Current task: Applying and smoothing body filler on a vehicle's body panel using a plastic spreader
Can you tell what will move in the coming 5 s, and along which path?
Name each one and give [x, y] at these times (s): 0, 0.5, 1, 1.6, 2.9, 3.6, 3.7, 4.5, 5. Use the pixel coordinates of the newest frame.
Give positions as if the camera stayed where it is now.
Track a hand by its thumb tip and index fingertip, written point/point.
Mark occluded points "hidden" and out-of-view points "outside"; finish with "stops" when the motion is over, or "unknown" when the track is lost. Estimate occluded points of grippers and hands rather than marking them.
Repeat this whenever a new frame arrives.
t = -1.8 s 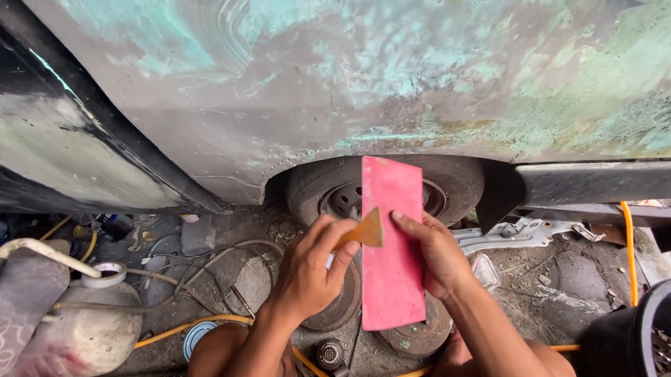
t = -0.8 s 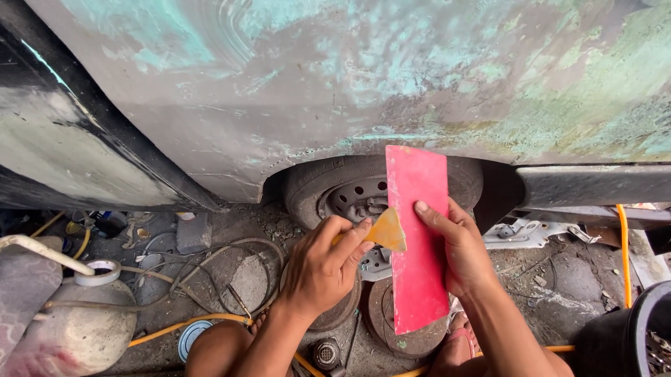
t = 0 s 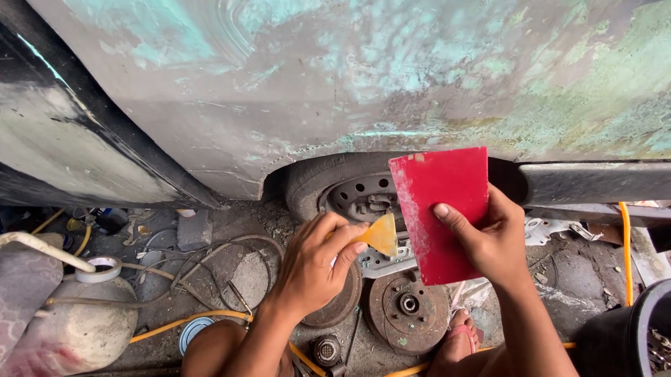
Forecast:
large red plastic spreader: [443, 215] [413, 261] [432, 235] [444, 215] [456, 213] [434, 248] [452, 211] [406, 235] [404, 216]
small yellow plastic scraper: [379, 235] [368, 224] [380, 247] [380, 234] [355, 211] [358, 216] stops
left hand: [362, 244]/[364, 229] [353, 239]/[355, 239] [368, 250]/[372, 245] [366, 243]/[369, 231] [345, 227]/[340, 216] [349, 231]/[343, 221] [350, 230]/[345, 221] [347, 237]/[344, 225] [350, 242]/[343, 232]
right hand: [438, 209]/[448, 196] [412, 266]/[417, 249] [418, 229]/[435, 219] [434, 208]/[450, 200] [445, 217]/[462, 218] [436, 242]/[441, 234] [444, 219]/[459, 222] [422, 247]/[425, 237] [414, 235]/[421, 227]

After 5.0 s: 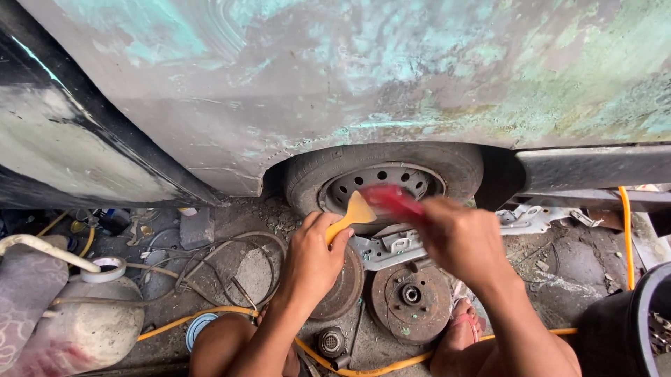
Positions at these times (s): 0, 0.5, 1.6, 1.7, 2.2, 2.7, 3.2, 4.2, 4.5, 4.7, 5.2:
large red plastic spreader: [402, 207] [412, 196] [417, 208] [415, 208] [443, 189] [456, 193] [432, 209] [584, 133] outside [488, 11] [368, 107]
small yellow plastic scraper: [355, 212] [363, 222] [381, 228] [377, 225] [346, 199] [401, 244] [392, 240] [343, 191] [333, 184] stops
left hand: [349, 235]/[341, 225] [352, 241]/[346, 232] [378, 243]/[363, 250] [371, 238]/[363, 238] [338, 216]/[357, 230] [389, 255]/[381, 267] [383, 253]/[383, 265] [338, 211]/[350, 215] [326, 205]/[345, 209] [320, 210]/[339, 212] [322, 205]/[342, 208]
right hand: [412, 226]/[418, 218] [418, 227]/[430, 215] [421, 198]/[420, 190] [410, 208]/[411, 203] [437, 196]/[439, 190] [472, 170]/[465, 169] [435, 184]/[434, 183] [638, 123]/[646, 113] outside [484, 33]/outside [411, 107]/[374, 96]

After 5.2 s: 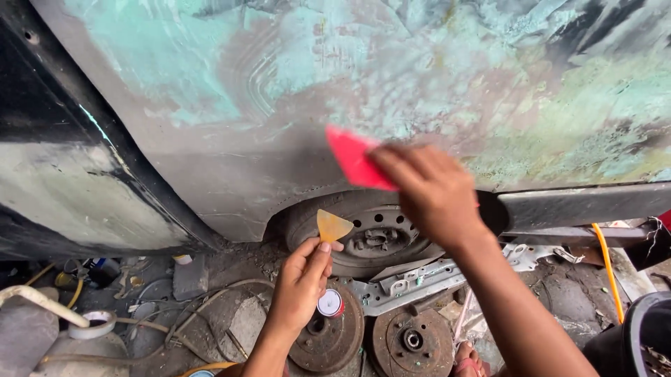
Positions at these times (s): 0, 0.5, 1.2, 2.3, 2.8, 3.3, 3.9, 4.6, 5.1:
large red plastic spreader: [367, 162] [414, 85] [465, 56] [447, 140] [418, 255] [400, 289] [394, 287] [411, 258] [433, 284]
small yellow plastic scraper: [331, 228] [327, 225] [316, 229] [321, 224] [331, 234] [359, 253] [372, 276] [351, 249] [379, 268]
left hand: [326, 248]/[344, 250] [321, 245]/[339, 247] [312, 249]/[330, 250] [318, 242]/[334, 245] [327, 258]/[342, 245] [349, 265]/[356, 277] [360, 282]/[356, 306] [339, 275]/[342, 264] [364, 279]/[362, 276]
right hand: [402, 162]/[372, 154] [404, 80]/[394, 65] [493, 107]/[485, 42] [434, 132]/[414, 118] [409, 248]/[407, 222] [406, 255]/[403, 251] [407, 250]/[406, 245] [410, 256]/[421, 237] [414, 251]/[408, 250]

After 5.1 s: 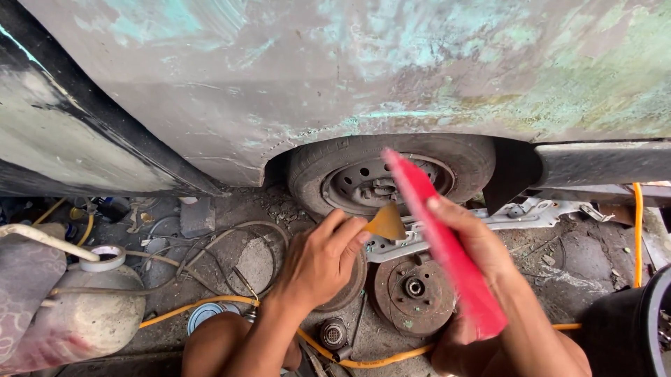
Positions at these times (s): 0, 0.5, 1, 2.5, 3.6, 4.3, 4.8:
large red plastic spreader: [445, 243] [438, 216] [461, 194] [448, 232] [413, 242] [456, 202] [407, 213]
small yellow plastic scraper: [384, 224] [367, 213] [362, 220] [375, 214] [376, 213] [380, 218] [343, 179]
left hand: [365, 236]/[364, 231] [348, 215]/[354, 246] [344, 220]/[357, 253] [356, 221]/[362, 256] [359, 224]/[364, 226] [364, 230]/[366, 232] [334, 206]/[353, 217]
right hand: [427, 205]/[420, 203] [425, 215]/[422, 204] [438, 196]/[448, 201] [435, 225]/[425, 205] [402, 210]/[399, 213] [433, 205]/[430, 190] [415, 214]/[406, 201]

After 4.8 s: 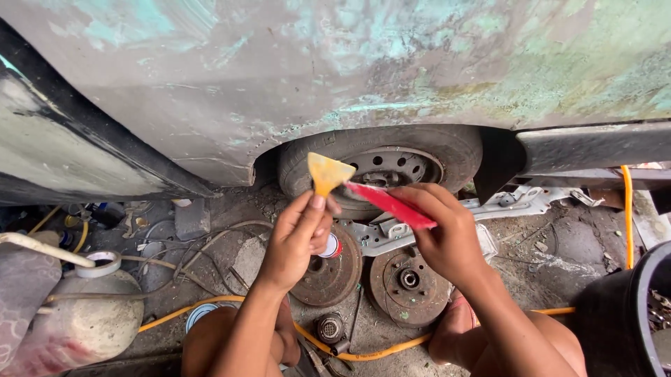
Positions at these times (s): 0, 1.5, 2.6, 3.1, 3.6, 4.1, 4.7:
large red plastic spreader: [390, 205] [406, 195] [417, 196] [400, 224] [378, 206] [367, 233] [377, 221]
small yellow plastic scraper: [326, 175] [341, 192] [352, 192] [357, 191] [341, 194] [324, 197] [315, 199]
left hand: [318, 201]/[338, 211] [324, 210]/[345, 222] [333, 208]/[349, 218] [343, 209]/[340, 213] [340, 218]/[334, 218] [305, 208]/[316, 230] [294, 206]/[308, 226]
right hand: [398, 205]/[389, 193] [392, 202]/[395, 195] [407, 188]/[411, 186] [390, 197]/[394, 202] [402, 206]/[371, 185] [362, 251]/[341, 235] [365, 244]/[348, 233]

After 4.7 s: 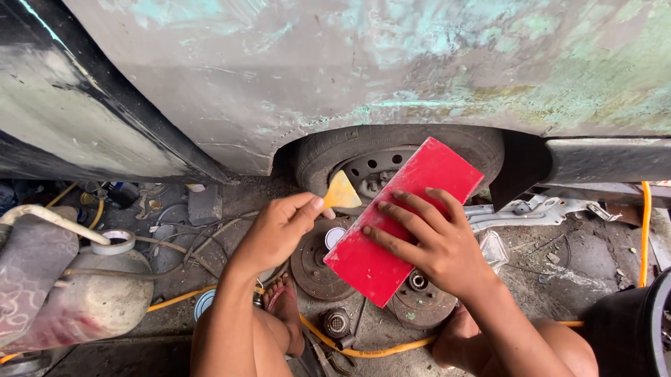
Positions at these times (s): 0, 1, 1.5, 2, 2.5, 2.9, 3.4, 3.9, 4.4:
large red plastic spreader: [404, 220] [598, 62] outside [462, 76] [470, 50] [501, 46] [463, 120] [423, 216] [432, 242]
small yellow plastic scraper: [339, 194] [327, 172] [351, 189] [339, 172] [314, 150] [320, 156] [341, 161] [374, 172] [398, 197]
left hand: [317, 200]/[329, 221] [314, 189]/[317, 197] [337, 203]/[332, 220] [326, 191]/[323, 202] [299, 176]/[319, 180] [306, 181]/[315, 183] [329, 182]/[334, 186] [354, 193]/[361, 198] [376, 212]/[376, 205]
right hand: [390, 243]/[371, 230] [595, 85]/[599, 41] outside [440, 91]/[402, 48] [449, 43]/[419, 18] [482, 57]/outside [460, 141]/[429, 91] [423, 187]/[421, 189] [419, 204]/[406, 215]

